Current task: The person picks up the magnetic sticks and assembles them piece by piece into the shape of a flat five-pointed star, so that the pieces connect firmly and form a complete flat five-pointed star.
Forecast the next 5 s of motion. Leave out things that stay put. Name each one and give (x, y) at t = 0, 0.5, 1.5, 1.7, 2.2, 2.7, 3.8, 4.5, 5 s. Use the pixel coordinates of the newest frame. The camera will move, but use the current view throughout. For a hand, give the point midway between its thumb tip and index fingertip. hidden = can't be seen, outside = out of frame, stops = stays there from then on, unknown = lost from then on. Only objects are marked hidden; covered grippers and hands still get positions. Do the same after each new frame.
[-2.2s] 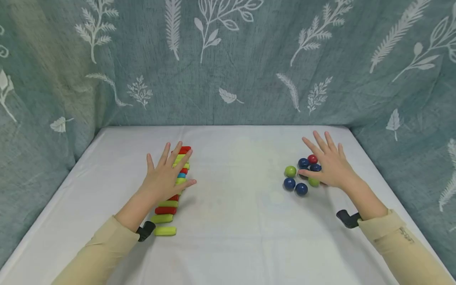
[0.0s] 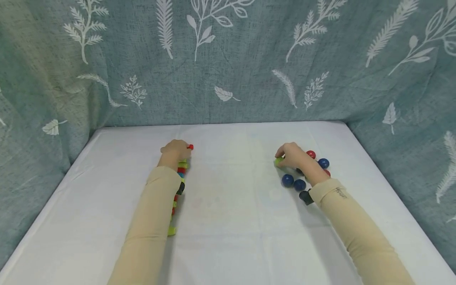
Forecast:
red magnetic stick: (188, 147) (203, 152) (232, 168) (234, 168) (236, 171) (237, 176) (249, 178) stops
red magnetic stick: (177, 152) (177, 152) (177, 152) (177, 152) (177, 152) (177, 152) (177, 152) (181, 148) (206, 158)
lime green ball: (279, 162) (267, 162) (244, 167) stops
left hand: (179, 149) (193, 154) (222, 169) (224, 169) (225, 173) (218, 163) (166, 151) (171, 150) (196, 158)
right hand: (267, 161) (256, 161) (236, 165) stops

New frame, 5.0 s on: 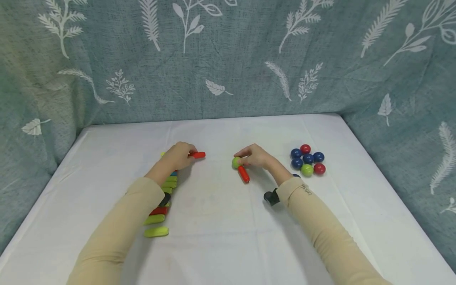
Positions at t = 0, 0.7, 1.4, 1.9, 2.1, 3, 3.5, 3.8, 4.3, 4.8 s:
red magnetic stick: (244, 174) (240, 173) (241, 171) (238, 164) (239, 164) (231, 161) stops
red magnetic stick: (198, 155) (219, 165) (221, 166) (220, 166) (220, 168) (214, 175) stops
lime green ball: (237, 162) (231, 162) (231, 161) (226, 161) (226, 161) (218, 161) stops
red ball: (319, 169) (319, 169) (319, 169) (319, 169) (319, 169) (319, 169) (318, 169) (318, 170) (302, 157) (257, 159)
left hand: (188, 156) (209, 166) (213, 163) (216, 162) (218, 163) (212, 160) stops
right hand: (228, 159) (221, 158) (223, 156) (235, 153) (248, 152) (305, 158) (308, 166) (308, 167) (291, 156) (247, 157)

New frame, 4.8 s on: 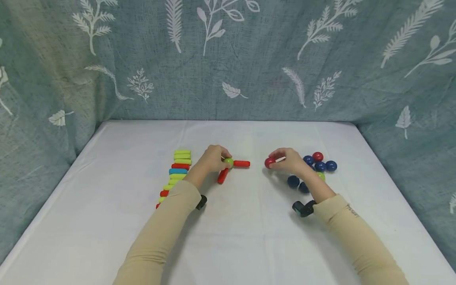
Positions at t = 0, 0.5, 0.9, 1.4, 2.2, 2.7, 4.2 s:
red magnetic stick: (242, 164) (241, 163) (241, 164) (236, 165) (231, 172) (232, 176) (232, 176)
red magnetic stick: (223, 176) (223, 176) (223, 176) (233, 186) (248, 186) (250, 188) (251, 190)
lime green ball: (229, 162) (228, 162) (229, 163) (228, 172) (233, 184) (235, 189) (235, 189)
red ball: (270, 163) (255, 162) (255, 163) (246, 157) (228, 160) stops
lime green magnetic stick: (182, 152) (182, 152) (182, 152) (182, 152) (182, 152) (182, 152) (237, 154)
left hand: (222, 162) (222, 161) (222, 162) (220, 171) (219, 171) (175, 149) (225, 155)
right hand: (260, 160) (245, 161) (245, 160) (244, 161) (241, 185) (244, 187) (244, 188)

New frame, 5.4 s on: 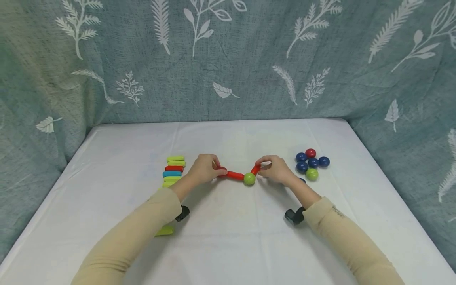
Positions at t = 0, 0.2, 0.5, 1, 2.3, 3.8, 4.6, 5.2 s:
red magnetic stick: (236, 176) (238, 176) (242, 176) (242, 176) (242, 176) (241, 177) (227, 186) (227, 187)
red magnetic stick: (256, 169) (256, 169) (258, 164) (258, 163) (259, 163) (258, 164) (250, 200) (250, 199)
lime green ball: (249, 179) (252, 178) (255, 176) (255, 175) (255, 175) (255, 175) (234, 200) (233, 200)
lime green magnetic stick: hidden hidden hidden hidden (219, 168) (220, 168) (231, 166) (231, 166)
dark blue ball: (323, 162) (323, 162) (323, 162) (323, 162) (323, 162) (323, 162) (319, 147) (254, 153)
left hand: (215, 170) (217, 172) (219, 175) (219, 176) (165, 155) (216, 177) (216, 171) (216, 172)
right hand: (248, 168) (245, 170) (243, 173) (243, 172) (243, 172) (310, 153) (305, 146) (245, 152)

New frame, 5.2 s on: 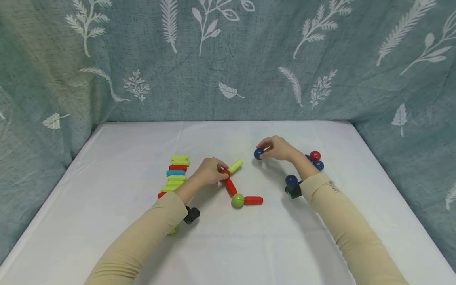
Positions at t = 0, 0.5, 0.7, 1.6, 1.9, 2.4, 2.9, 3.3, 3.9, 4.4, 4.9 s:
red magnetic stick: (231, 187) (231, 186) (232, 187) (241, 186) (244, 182) stops
red magnetic stick: (254, 200) (255, 200) (256, 198) hidden hidden (263, 169) stops
lime green ball: (237, 200) (238, 200) (240, 199) (255, 188) (258, 182) stops
red ball: (224, 174) (225, 174) (224, 175) (227, 182) (230, 183) stops
lime green magnetic stick: (235, 166) (235, 166) (233, 166) (223, 169) stops
dark blue ball: (259, 154) (244, 158) (240, 157) (220, 159) stops
lime green magnetic stick: (180, 158) (180, 158) (180, 158) (180, 158) (180, 158) (180, 157) (181, 157) (180, 155) (217, 145) (229, 149) (230, 151)
left hand: (220, 172) (220, 172) (219, 174) (219, 182) (220, 183) (183, 153) (170, 156) (168, 155) (206, 147) (219, 151) (218, 152)
right hand: (250, 152) (236, 157) (236, 156) (241, 187) (245, 181) (248, 178) stops

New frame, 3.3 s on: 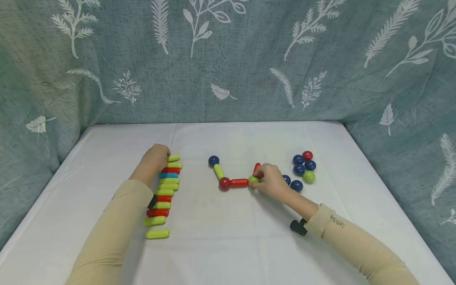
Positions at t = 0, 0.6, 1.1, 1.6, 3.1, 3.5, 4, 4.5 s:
lime green magnetic stick: (172, 158) (210, 146) (223, 150) (224, 152) stops
red ball: (307, 156) (307, 156) (307, 156) (307, 156) (307, 156) (306, 155) (300, 143) (257, 143)
left hand: (161, 157) (199, 148) (212, 153) (212, 154) stops
right hand: (242, 180) (243, 180) (242, 180) (242, 180) (296, 149) (297, 153) (290, 142) (249, 142)

